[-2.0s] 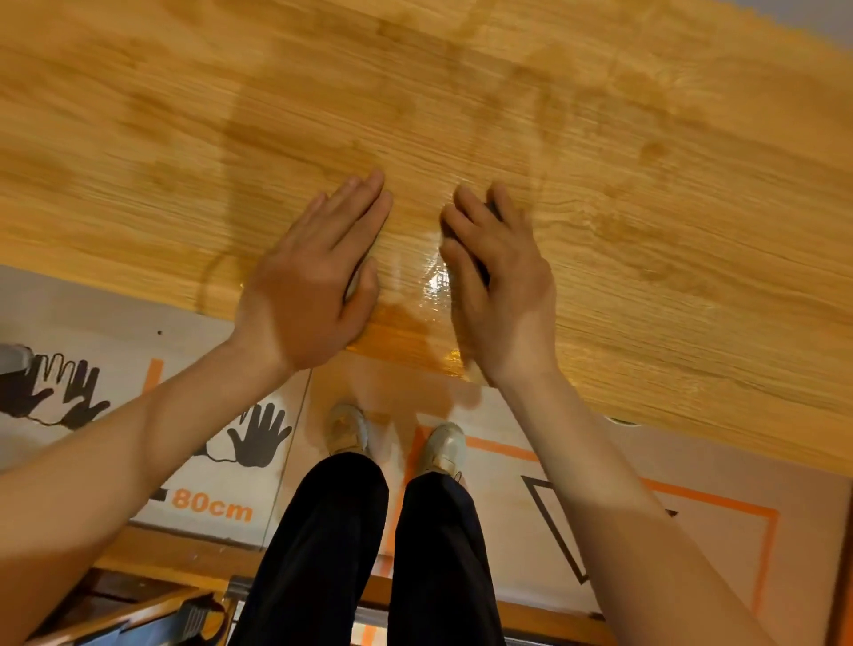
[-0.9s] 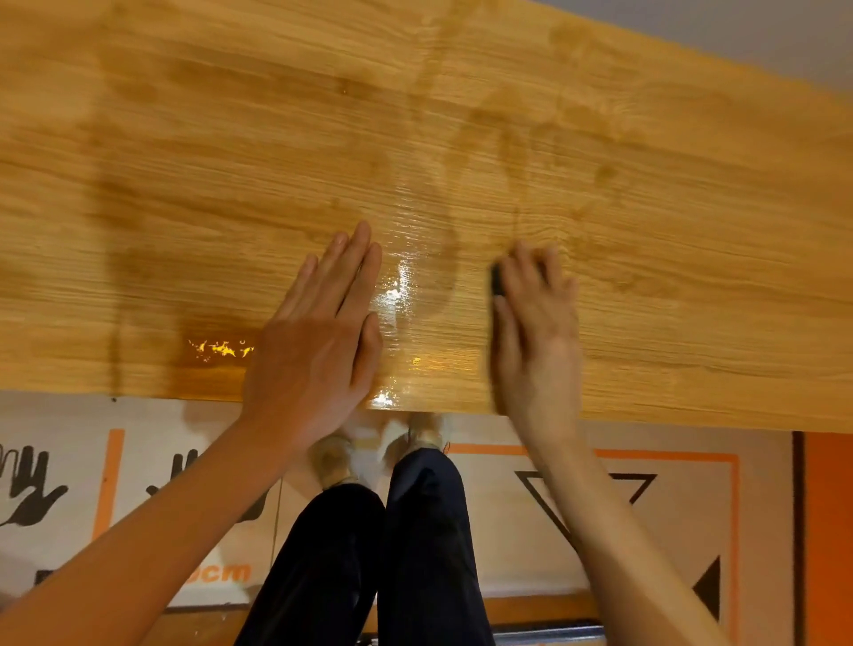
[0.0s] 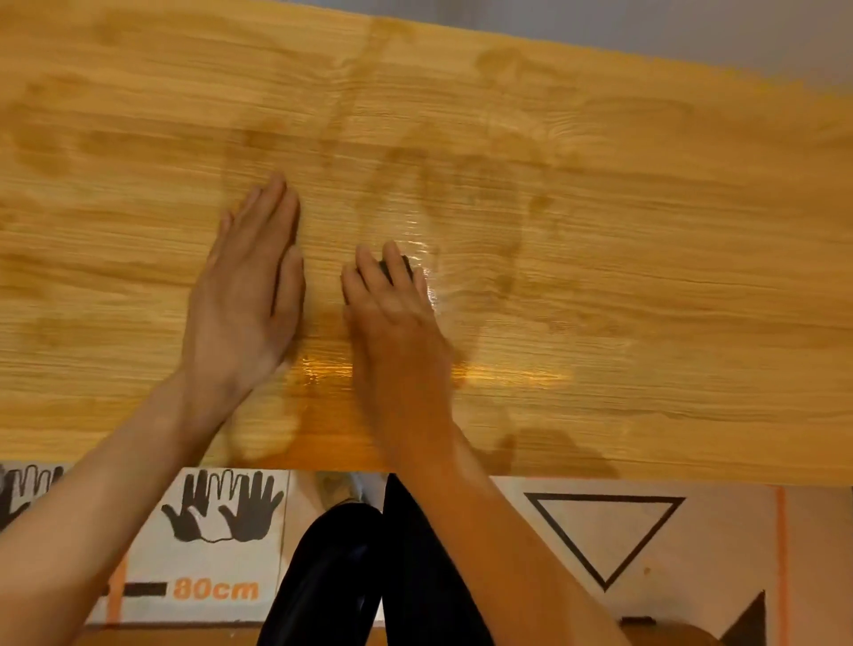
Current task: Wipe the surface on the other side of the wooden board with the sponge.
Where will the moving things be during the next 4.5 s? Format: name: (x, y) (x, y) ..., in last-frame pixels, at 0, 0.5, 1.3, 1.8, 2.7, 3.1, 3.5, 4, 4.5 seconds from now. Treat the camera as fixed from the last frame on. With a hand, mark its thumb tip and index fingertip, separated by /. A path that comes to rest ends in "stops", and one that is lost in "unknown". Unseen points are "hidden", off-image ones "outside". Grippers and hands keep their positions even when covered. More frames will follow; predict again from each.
dark sponge: (386, 286) (486, 278) (363, 223) (562, 190) (520, 184) (455, 215) (411, 245) (377, 215) (356, 175)
left hand: (290, 246)/(280, 187) (289, 219)/(277, 160) (291, 222)/(283, 163) (290, 220)/(281, 162) (293, 222)/(278, 159) (300, 220)/(280, 157) stops
right hand: (369, 317)/(356, 267) (472, 310)/(466, 262) (405, 262)/(392, 207) (554, 188)/(551, 158) (501, 184)/(502, 151) (439, 230)/(436, 186) (390, 269)/(386, 215) (356, 228)/(354, 186) (336, 183)/(334, 145)

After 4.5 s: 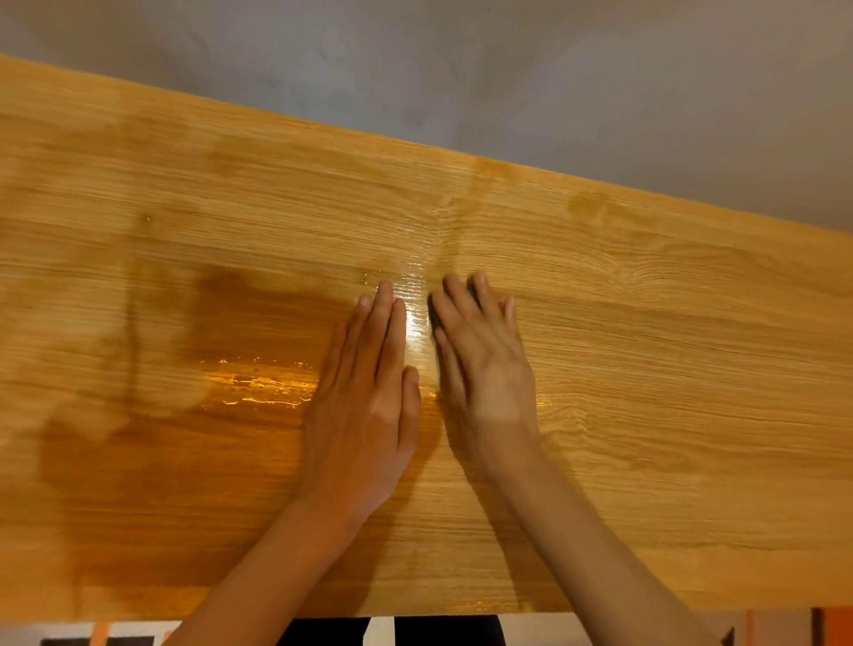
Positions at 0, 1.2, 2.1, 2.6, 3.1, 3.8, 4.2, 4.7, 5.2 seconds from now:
dark sponge: (462, 320) (644, 302) (587, 287) (557, 253) (500, 219) (575, 179) (629, 202) (563, 183) (492, 163)
left hand: (408, 366)/(394, 300) (415, 244)/(397, 182) (409, 247)/(395, 184) (409, 245)/(393, 181) (411, 242)/(391, 180) (411, 245)/(393, 178) (409, 248)/(397, 185) (409, 245)/(394, 184) (204, 210)/(196, 154)
right hand: (444, 328)/(440, 286) (622, 317)/(623, 273) (570, 316)/(571, 262) (540, 282)/(539, 224) (484, 245)/(481, 189) (577, 150)/(564, 155) (633, 152)/(624, 184) (466, 158)/(472, 176) (488, 126)/(480, 156)

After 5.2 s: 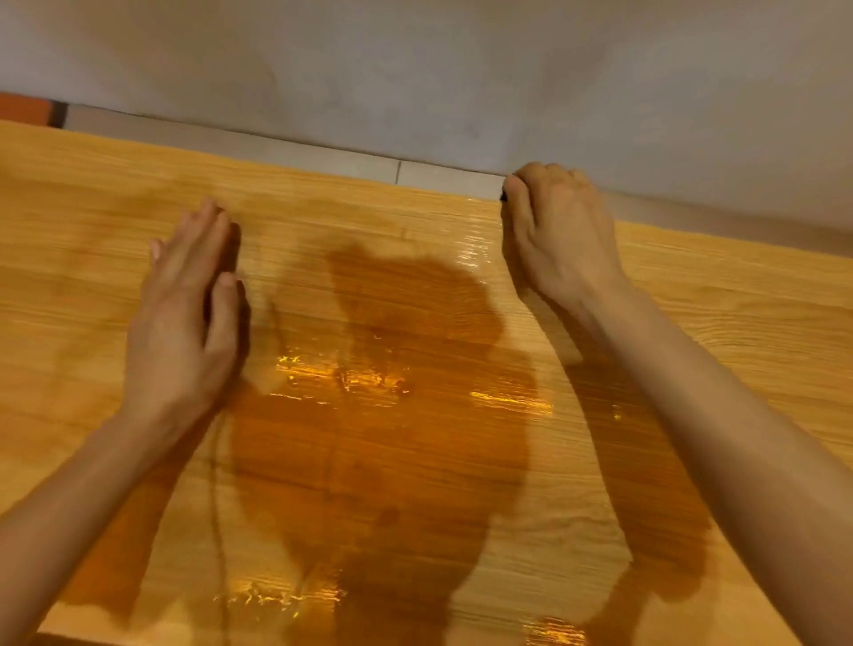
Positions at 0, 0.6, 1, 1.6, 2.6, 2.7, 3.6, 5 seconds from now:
dark sponge: (525, 206) (485, 200) (458, 196) (325, 177) (379, 343) (386, 282) (283, 276) (208, 338)
left hand: (225, 271)/(223, 214) (180, 277)/(174, 218) (179, 275)/(175, 216) (193, 277)/(173, 213) (191, 275)/(173, 209) (191, 275)/(173, 209) (187, 273)/(168, 211) (108, 346)/(85, 284)
right hand: (520, 170)/(514, 197) (246, 137)/(239, 144) (445, 158)/(460, 198) (291, 147)/(309, 164) (359, 372)/(362, 314) (368, 294)/(374, 240) (265, 297)/(262, 248) (200, 365)/(175, 320)

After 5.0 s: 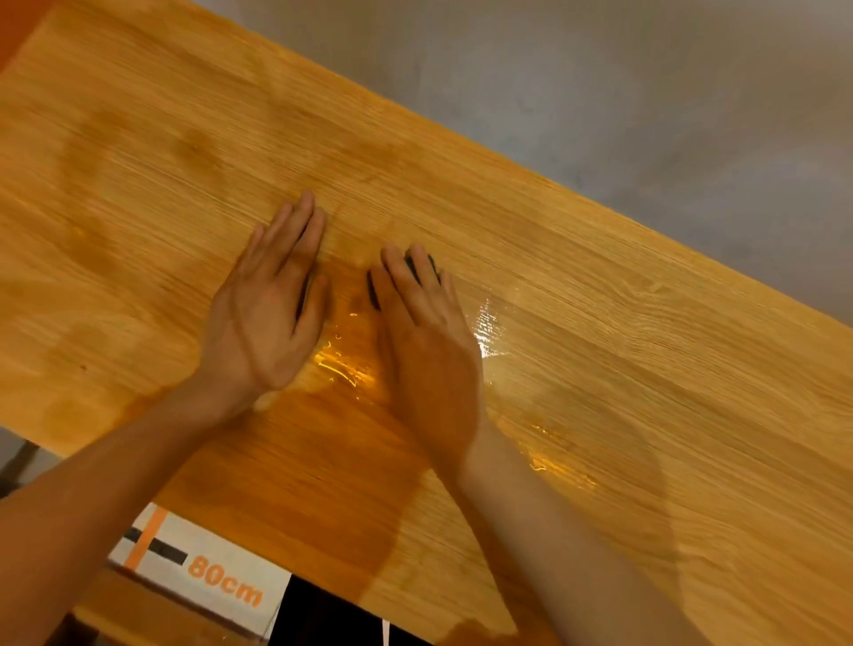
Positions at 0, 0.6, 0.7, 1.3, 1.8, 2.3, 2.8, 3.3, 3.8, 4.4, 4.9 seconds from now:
dark sponge: (404, 290) (483, 301) (405, 290) (387, 314) (411, 338) (451, 393) (516, 446) (609, 454) (531, 488) (490, 403) (427, 435)
left hand: (319, 270)/(314, 209) (318, 271)/(314, 206) (317, 270)/(313, 205) (319, 274)/(312, 207) (319, 270)/(311, 202) (321, 270)/(312, 203) (317, 288)/(309, 217) (290, 357)/(284, 287) stops
right hand: (386, 312)/(383, 265) (460, 315)/(483, 270) (384, 304)/(397, 257) (370, 331)/(376, 292) (396, 352)/(404, 311) (421, 392)/(439, 360) (492, 448)/(505, 413) (588, 447)/(599, 411) (509, 507)/(514, 460) (472, 413)/(476, 371) (409, 454)/(405, 412)

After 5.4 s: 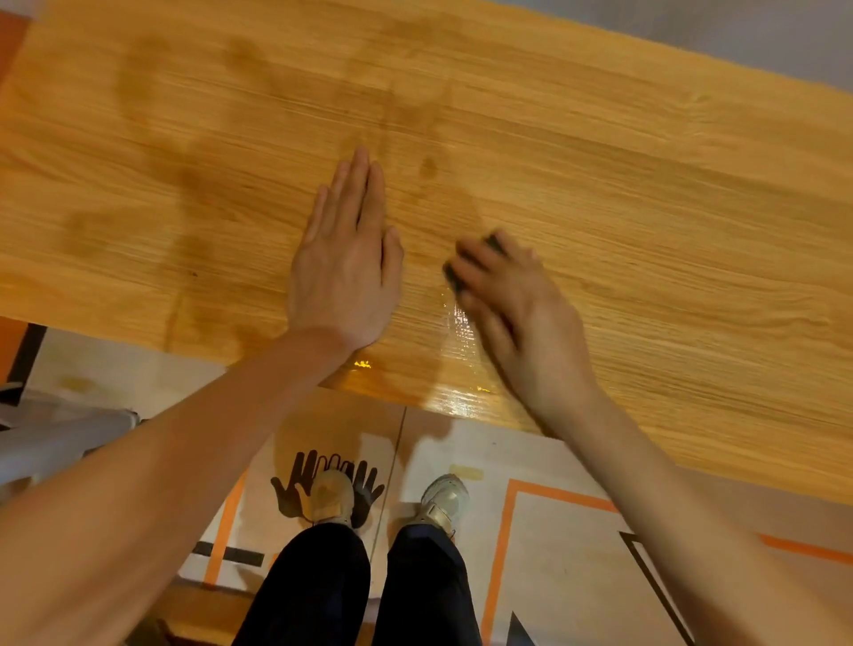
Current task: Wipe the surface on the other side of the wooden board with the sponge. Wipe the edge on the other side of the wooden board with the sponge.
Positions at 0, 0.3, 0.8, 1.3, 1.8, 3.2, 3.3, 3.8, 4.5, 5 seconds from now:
dark sponge: (480, 273) (451, 303) (432, 311) (497, 319) (588, 377) (590, 434) (571, 428) (546, 429) (396, 384) (409, 386)
left hand: (387, 220)/(367, 157) (388, 221)/(368, 157) (365, 234)/(350, 168) (349, 271)/(338, 204) (351, 270)/(341, 206) (348, 273)/(358, 213) (350, 273)/(361, 215) (349, 270)/(339, 207) (220, 238)/(227, 175) (154, 235)/(169, 172)
right hand: (468, 292)/(453, 259) (439, 324)/(427, 287) (419, 332)/(409, 293) (472, 316)/(479, 284) (567, 366)/(577, 338) (585, 463)/(584, 408) (565, 449)/(569, 409) (539, 439)/(557, 386) (380, 387)/(406, 338) (397, 393)/(429, 341)

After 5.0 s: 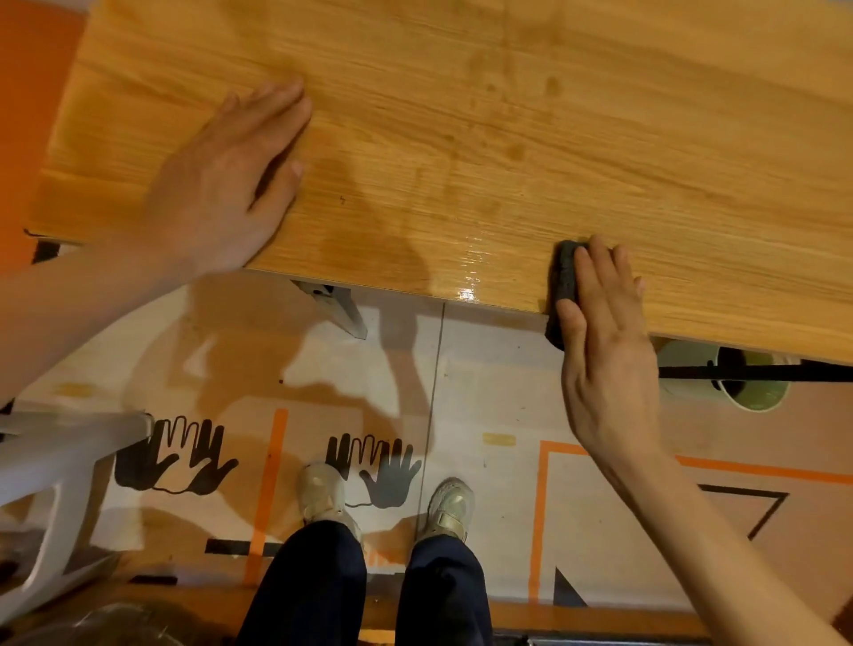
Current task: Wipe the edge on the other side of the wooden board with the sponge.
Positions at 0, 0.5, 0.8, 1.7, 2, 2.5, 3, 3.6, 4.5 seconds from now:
dark sponge: (574, 293) (453, 279) (324, 253) (507, 199) (483, 161) (438, 134) (385, 114) (345, 127) (341, 84)
left hand: (302, 153)/(301, 91) (291, 149)/(301, 87) (285, 147)/(297, 89) (282, 149)/(298, 90) (285, 146)/(298, 90) (281, 140)/(252, 62) (279, 141)/(255, 64) (280, 143)/(258, 70) (277, 23)/outside
right hand: (573, 297)/(585, 250) (450, 305)/(452, 253) (317, 283)/(325, 231) (493, 212)/(516, 167) (465, 163)/(485, 128) (429, 146)/(431, 105) (375, 131)/(370, 94) (334, 149)/(334, 112) (325, 101)/(336, 64)

